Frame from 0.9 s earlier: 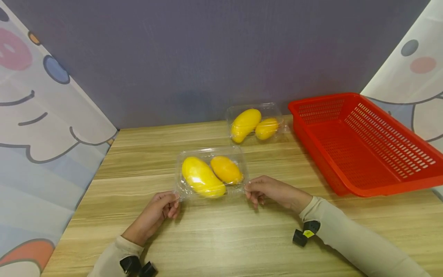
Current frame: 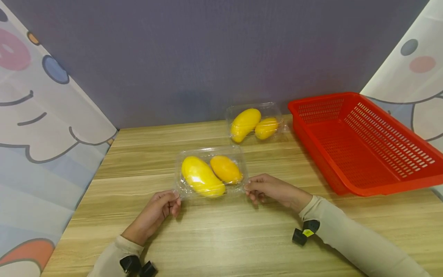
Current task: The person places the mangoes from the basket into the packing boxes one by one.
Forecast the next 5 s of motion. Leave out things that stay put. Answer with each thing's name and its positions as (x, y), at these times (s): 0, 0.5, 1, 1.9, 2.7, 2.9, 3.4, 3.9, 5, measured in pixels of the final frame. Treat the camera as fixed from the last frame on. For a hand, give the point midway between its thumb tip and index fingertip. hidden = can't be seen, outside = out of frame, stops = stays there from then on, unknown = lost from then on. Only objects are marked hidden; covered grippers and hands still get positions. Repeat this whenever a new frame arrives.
clear plastic box with two mangoes: (211, 174) (211, 174) (210, 174) (209, 174) (200, 167) (199, 164) (195, 155) (195, 148) (198, 135)
left hand: (175, 203) (175, 202) (167, 192) (193, 195) (182, 186) (180, 182) (177, 171) (175, 161) (179, 145)
right hand: (247, 196) (247, 194) (245, 179) (234, 183) (222, 174) (220, 171) (214, 161) (212, 153) (212, 138)

